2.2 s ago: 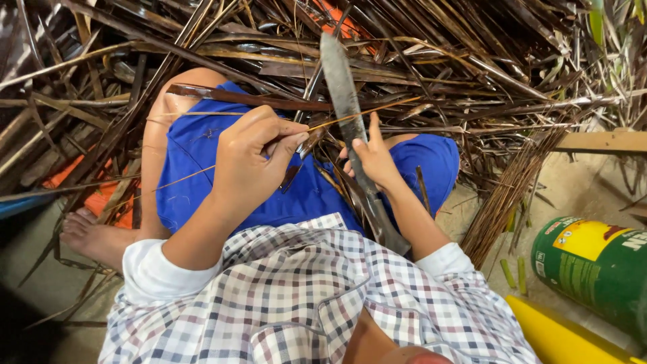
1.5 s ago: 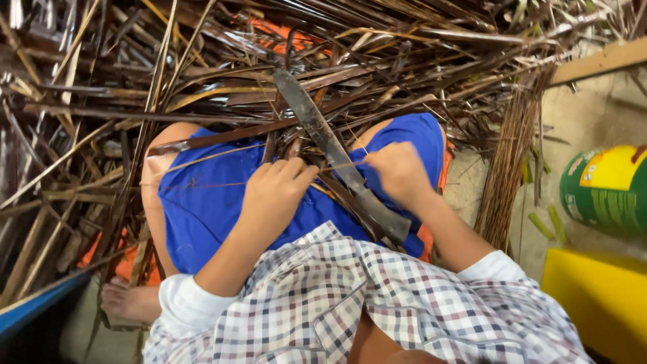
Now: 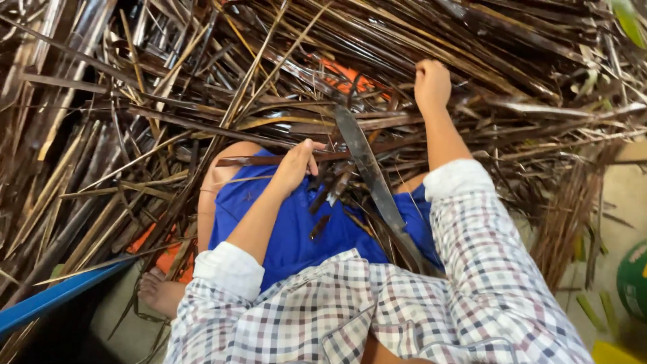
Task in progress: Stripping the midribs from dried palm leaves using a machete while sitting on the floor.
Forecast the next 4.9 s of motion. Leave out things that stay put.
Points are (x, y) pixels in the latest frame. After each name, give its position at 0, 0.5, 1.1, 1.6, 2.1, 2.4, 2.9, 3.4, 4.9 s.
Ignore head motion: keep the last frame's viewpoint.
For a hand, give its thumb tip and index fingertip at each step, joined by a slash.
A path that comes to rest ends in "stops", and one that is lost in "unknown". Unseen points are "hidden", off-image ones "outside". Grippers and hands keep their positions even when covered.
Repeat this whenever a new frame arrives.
machete: (377, 184) (377, 184) (377, 184) (377, 184) (377, 184) (373, 139) (368, 71) (387, 69) (381, 87)
long dark brown palm leaf: hidden (459, 74) (442, 9) (314, 40) (327, 42) (320, 33) (302, 55) (343, 49) (403, 33)
left hand: (308, 139)/(326, 157) (312, 133)/(326, 139) (404, 163)/(405, 137) (361, 164)/(342, 155) (375, 173)/(353, 161) (370, 140)/(348, 114) (353, 101)/(338, 73) (342, 84)/(342, 77) (350, 111)/(368, 99)
right hand: (420, 71)/(417, 68) (419, 75)/(426, 70) (440, 34)/(452, 37) (379, 95)/(395, 71) (403, 78)/(409, 63) (410, 71)/(401, 66) (363, 142)/(363, 116) (391, 128)/(388, 112) (392, 130)/(394, 90)

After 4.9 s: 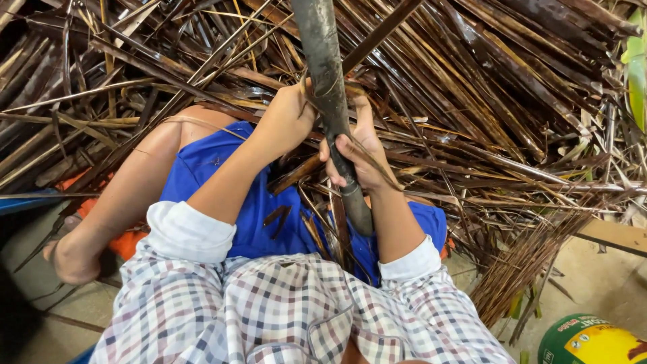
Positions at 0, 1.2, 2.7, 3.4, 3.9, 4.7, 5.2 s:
machete: (329, 89) (330, 91) (328, 81) (362, 83) (304, 98) (335, 106) (332, 108)
long dark brown palm leaf: (379, 35) (450, 88) (297, 56) (193, 15) (348, 54) (389, 66) (385, 66)
left hand: (304, 105)/(327, 98) (306, 106)/(312, 107) (308, 70)/(312, 72) (207, 46)/(208, 37) (314, 89)/(319, 91) (327, 105)/(338, 96) (323, 105)/(328, 105)
right hand: (336, 140)/(352, 97) (339, 138)/(356, 85) (331, 123)/(353, 87) (357, 121)/(356, 110) (318, 156)/(310, 136) (339, 132)/(346, 87) (341, 135)/(341, 94)

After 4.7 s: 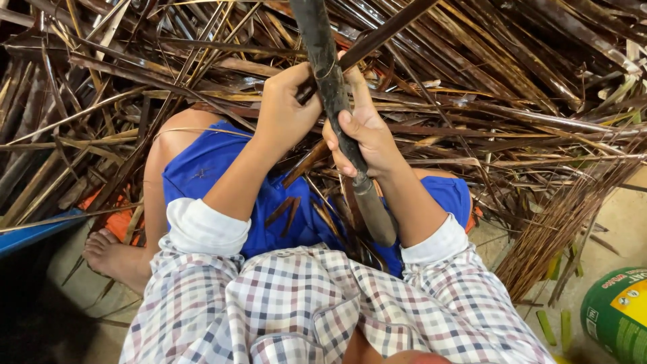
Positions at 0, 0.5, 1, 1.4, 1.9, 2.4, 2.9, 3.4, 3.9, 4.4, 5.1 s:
machete: (332, 89) (330, 90) (333, 87) (374, 79) (318, 82) (319, 80) (323, 77) (363, 57) (378, 41) (382, 38) (352, 30)
long dark brown palm leaf: (389, 28) (385, 29) (414, 31) (424, 17) (411, 13) (417, 12) (398, 7) (423, 13) (406, 30) (388, 40) (367, 36)
left hand: (324, 86)/(335, 74) (320, 86)/(326, 86) (322, 89)/(323, 90) (341, 93)/(347, 76) (317, 92)/(323, 87) (320, 84)/(328, 70) (311, 91)/(321, 73) (312, 106)/(312, 95) (255, 124)/(253, 115) (231, 132)/(232, 125) (209, 133)/(229, 122)
right hand: (341, 116)/(344, 60) (344, 118)/(338, 70) (345, 110)/(341, 69) (381, 91)/(373, 54) (329, 116)/(332, 68) (328, 118)/(334, 63) (334, 117)/(339, 63) (371, 96)/(387, 33) (378, 68)/(395, 24) (379, 62)/(397, 23) (353, 75)/(354, 37)

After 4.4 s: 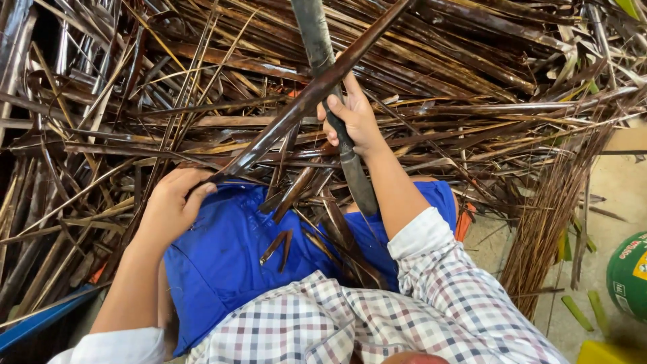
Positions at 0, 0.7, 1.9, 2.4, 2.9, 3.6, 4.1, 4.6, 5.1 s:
machete: (327, 76) (298, 75) (384, 62) (392, 57) (416, 55) (473, 58) (249, 131) (248, 142) (257, 141)
long dark brown palm leaf: (334, 76) (314, 77) (285, 113) (205, 142) (93, 183) (214, 67) (345, 43) (335, 49) (345, 53)
left hand: (211, 185)/(212, 179) (189, 190)/(206, 177) (68, 249)/(82, 229) unknown
right hand: (329, 97)/(337, 60) (307, 113)/(302, 80) (381, 67)/(389, 36) (387, 57)/(408, 31) (409, 53)/(451, 37) (462, 58)/(470, 57) (271, 170)/(271, 109) (266, 173)/(260, 117) (278, 168)/(268, 123)

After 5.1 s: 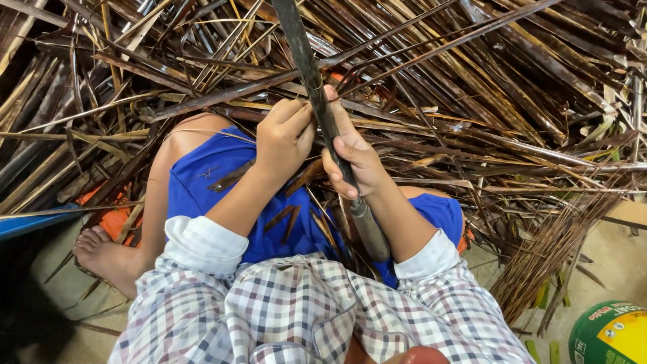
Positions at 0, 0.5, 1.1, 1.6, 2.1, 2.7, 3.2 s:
machete: (320, 106) (330, 104) (378, 89) (359, 96) (407, 68) (362, 65) (358, 66)
long dark brown palm leaf: (440, 45) (423, 46) (424, 44) (425, 45) (451, 34) stops
left hand: (310, 111)/(316, 115) (313, 113)/(316, 111) (318, 113)/(322, 115) (312, 114)/(314, 109) (299, 122)/(301, 115) (312, 109)/(317, 104) (312, 105)/(314, 104)
right hand: (334, 139)/(334, 92) (338, 129)/(345, 79) (382, 108)/(390, 68) (362, 118)/(377, 68) (410, 90)/(425, 51) (367, 107)/(378, 67) (364, 110)/(374, 70)

